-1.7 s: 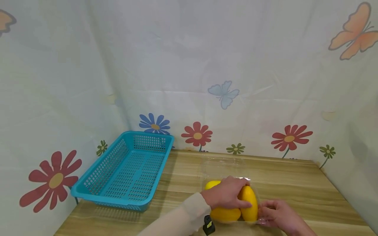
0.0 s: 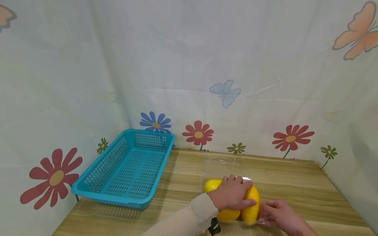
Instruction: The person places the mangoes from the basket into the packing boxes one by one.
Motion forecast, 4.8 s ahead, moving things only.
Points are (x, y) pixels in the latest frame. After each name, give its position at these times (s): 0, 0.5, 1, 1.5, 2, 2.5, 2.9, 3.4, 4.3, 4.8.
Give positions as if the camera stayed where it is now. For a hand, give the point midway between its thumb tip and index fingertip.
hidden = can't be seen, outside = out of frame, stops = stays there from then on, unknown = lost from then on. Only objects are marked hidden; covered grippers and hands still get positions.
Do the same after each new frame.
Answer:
left hand: (250, 192) (234, 179) (206, 165) (197, 167) (202, 173) (202, 169) (203, 167) (202, 169) (199, 170) (200, 172)
right hand: (252, 207) (252, 205) (256, 192) (254, 176) (246, 177) (242, 175) (244, 174) (245, 174) (247, 175) (247, 177)

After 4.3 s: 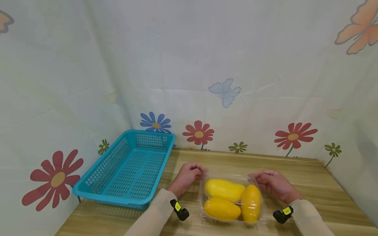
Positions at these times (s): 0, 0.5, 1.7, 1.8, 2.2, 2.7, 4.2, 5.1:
left hand: (200, 170) (200, 172) (198, 199) (198, 200) (199, 203) stops
right hand: (248, 175) (249, 176) (258, 197) (258, 199) (257, 208) stops

